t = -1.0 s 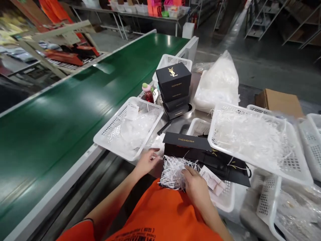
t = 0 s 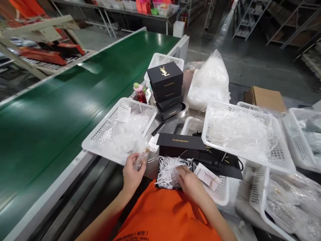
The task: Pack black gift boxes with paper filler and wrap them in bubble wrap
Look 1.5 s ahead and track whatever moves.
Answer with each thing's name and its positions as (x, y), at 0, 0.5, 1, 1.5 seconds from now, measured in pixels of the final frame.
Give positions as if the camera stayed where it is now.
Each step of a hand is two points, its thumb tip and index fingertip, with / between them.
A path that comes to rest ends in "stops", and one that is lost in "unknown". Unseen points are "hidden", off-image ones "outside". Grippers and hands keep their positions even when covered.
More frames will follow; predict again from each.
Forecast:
bunch of white shredded paper: (171, 171) (174, 177) (170, 175) (168, 176)
small bubble-wrapped item: (141, 159) (181, 169) (174, 168) (174, 170)
left hand: (143, 160)/(139, 154) (172, 174)/(173, 176) (157, 161)/(159, 152) (156, 161)/(157, 164)
right hand: (181, 175)/(174, 172) (194, 174)/(187, 170) (179, 175)/(176, 173) (175, 174)/(174, 174)

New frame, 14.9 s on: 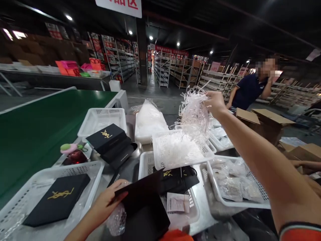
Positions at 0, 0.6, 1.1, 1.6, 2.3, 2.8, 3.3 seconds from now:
black gift box with gold logo: (144, 208) (142, 213) (129, 211) (132, 206) (136, 211) (138, 207) (135, 210)
bunch of white shredded paper: (195, 112) (177, 151) (159, 192) (135, 208) (131, 212) (137, 223) (136, 220)
small bubble-wrapped item: (116, 220) (116, 218) (107, 210) (111, 213) (112, 215) (113, 217) (111, 219)
left hand: (128, 190)/(131, 195) (128, 186)/(131, 187) (123, 177)/(119, 188) (124, 185)/(124, 191) (125, 191)/(129, 192) (124, 190)/(127, 191) (121, 195)/(125, 193)

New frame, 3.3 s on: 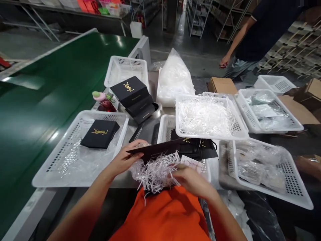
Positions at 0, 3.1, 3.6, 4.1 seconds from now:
black gift box with gold logo: (157, 167) hidden hidden (170, 182)

